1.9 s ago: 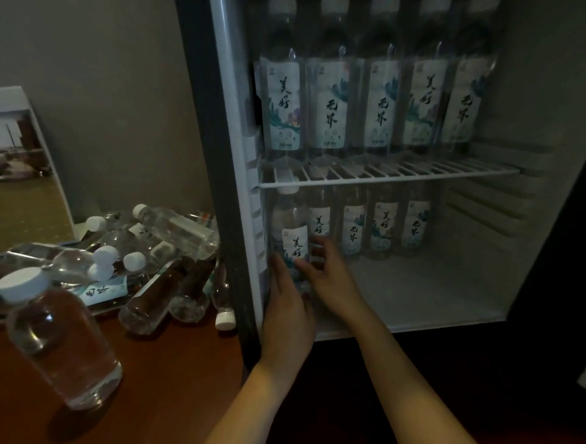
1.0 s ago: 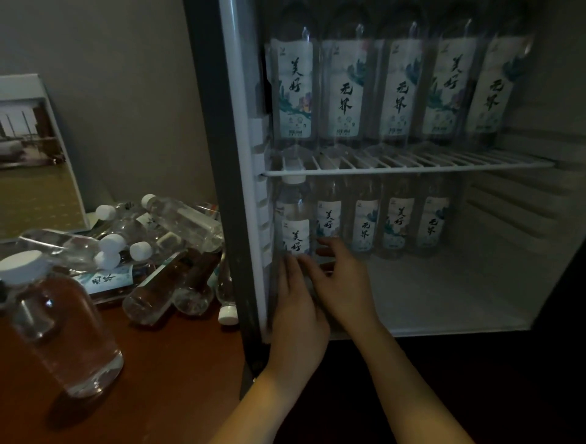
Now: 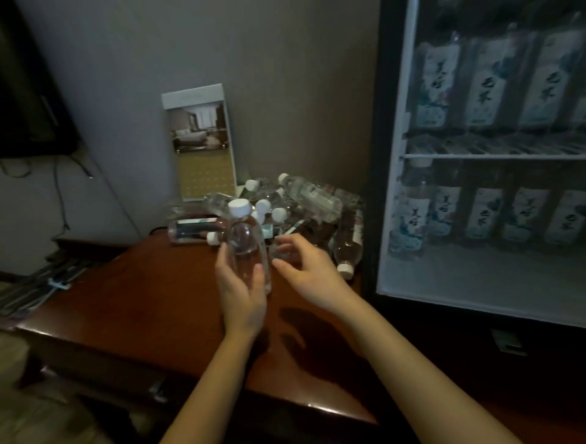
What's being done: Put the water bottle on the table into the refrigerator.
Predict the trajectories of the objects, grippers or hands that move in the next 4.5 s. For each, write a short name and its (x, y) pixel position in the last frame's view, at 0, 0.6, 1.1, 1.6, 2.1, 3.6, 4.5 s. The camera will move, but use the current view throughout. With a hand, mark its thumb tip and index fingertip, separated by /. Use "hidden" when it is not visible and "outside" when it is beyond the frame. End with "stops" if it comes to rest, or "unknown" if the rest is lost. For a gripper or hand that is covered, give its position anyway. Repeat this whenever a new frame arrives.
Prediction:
clear water bottle with white cap: (247, 249) (274, 261) (284, 255) (286, 253) (323, 264) (452, 213) (452, 213)
left hand: (258, 260)/(227, 240) (254, 271)/(260, 273) (278, 295)/(267, 273) (293, 300)/(276, 265) (339, 315)/(315, 265) (451, 258)/(442, 216) (452, 257)/(460, 253)
right hand: (272, 260)/(270, 238) (252, 293)/(267, 244) (262, 280)/(296, 231) (272, 288)/(289, 241) (313, 300)/(327, 245) (438, 231)/(458, 204) (451, 240)/(452, 244)

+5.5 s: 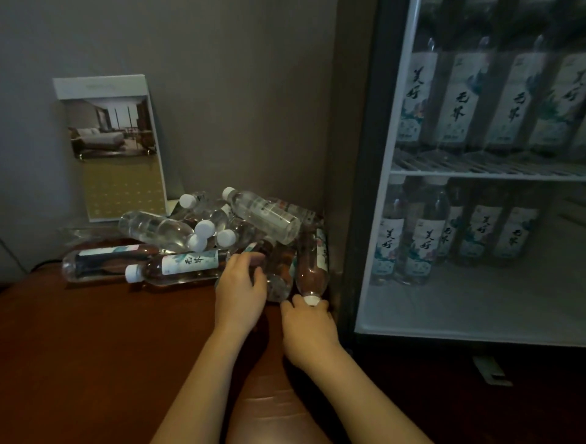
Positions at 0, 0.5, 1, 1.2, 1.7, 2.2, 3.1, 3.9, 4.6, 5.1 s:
clear water bottle with white cap: (312, 264) (310, 259) (298, 272) (279, 272) (270, 278) (281, 290) (450, 284) (468, 237) stops
left hand: (256, 265)/(262, 254) (273, 306)/(286, 280) (310, 292)/(315, 275) (292, 282)/(294, 264) (270, 268)/(271, 259) (278, 300)/(270, 263) (452, 317)/(438, 255) (428, 287)/(450, 261) (437, 280)/(452, 254) (337, 285)/(359, 284)
right hand: (292, 327)/(287, 298) (288, 308)/(278, 279) (280, 264)/(298, 229) (295, 269)/(300, 226) (253, 308)/(277, 261) (261, 332)/(289, 260) (417, 328)/(446, 262) (438, 270)/(462, 234) (436, 269)/(463, 237) (359, 299)/(360, 316)

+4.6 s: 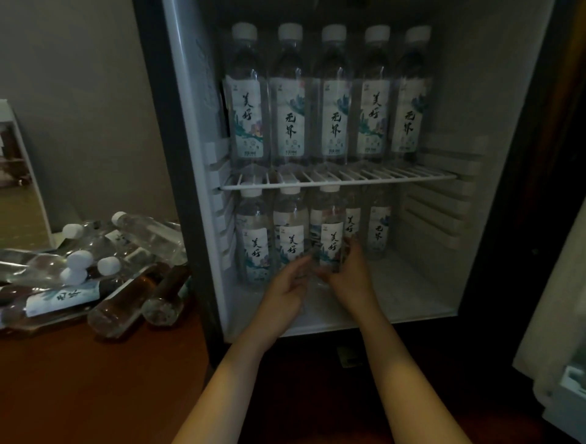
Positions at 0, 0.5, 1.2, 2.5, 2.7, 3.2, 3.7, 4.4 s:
clear water bottle with white cap: (168, 296) (166, 290) (163, 282) (161, 304) (150, 297) (143, 299) (113, 322) (309, 279)
left hand: (304, 280)/(313, 254) (172, 300)/(188, 297) (131, 303)/(147, 286) (155, 325)/(153, 295) (147, 330)/(148, 291) (145, 330)/(147, 294) (120, 360)/(114, 312) (311, 319)/(291, 263)
right hand: (309, 269)/(334, 237) (193, 311)/(190, 328) (144, 301)/(171, 277) (137, 336)/(175, 279) (143, 323)/(172, 270) (138, 321)/(165, 268) (112, 354)/(148, 289) (302, 315)/(316, 271)

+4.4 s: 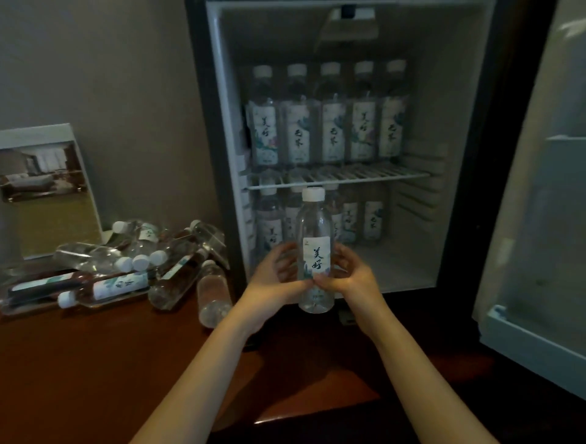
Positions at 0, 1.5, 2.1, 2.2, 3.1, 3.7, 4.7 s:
clear water bottle with white cap: (315, 251) (359, 222) stops
clear water bottle with white cap: (213, 294) (213, 294) (213, 294) (213, 294) (196, 293) (191, 290) (211, 293)
left hand: (317, 281)/(301, 242) (345, 262)/(347, 247) (222, 277)/(231, 277) (213, 284)/(220, 280) (202, 286)/(185, 296) (201, 311)/(197, 302) (214, 328)/(209, 297)
right hand: (310, 279)/(321, 248) (360, 253)/(367, 229) (250, 286)/(241, 292) (232, 297)/(219, 295) (204, 287)/(220, 267) (190, 300)/(203, 278) (219, 320)/(225, 268)

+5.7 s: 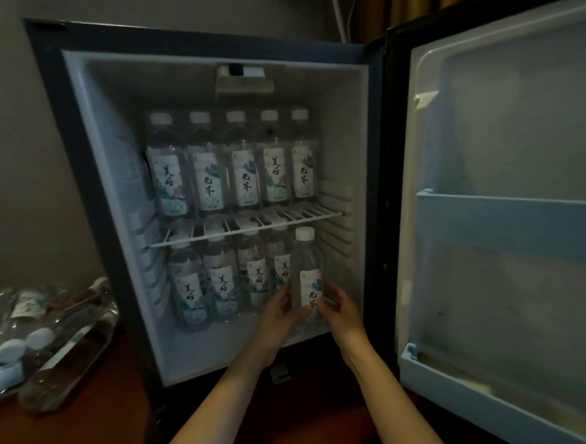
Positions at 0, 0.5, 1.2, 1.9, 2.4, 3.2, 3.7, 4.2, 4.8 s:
clear water bottle with white cap: (308, 277) (316, 271) (311, 261) stops
left hand: (312, 310)/(304, 284) (319, 299)/(301, 280) (301, 301)/(302, 273) (274, 306)/(282, 301) (110, 373)/(123, 372) (46, 358)/(41, 371) (76, 373)/(69, 365) (68, 391)/(52, 350) (50, 387)/(45, 357)
right hand: (316, 299)/(317, 283) (328, 309)/(326, 282) (324, 292)/(319, 270) (290, 293)/(285, 294) (152, 351)/(144, 375) (71, 361)/(87, 346) (72, 373)/(81, 353) (67, 376)/(81, 328) (37, 427)/(60, 365)

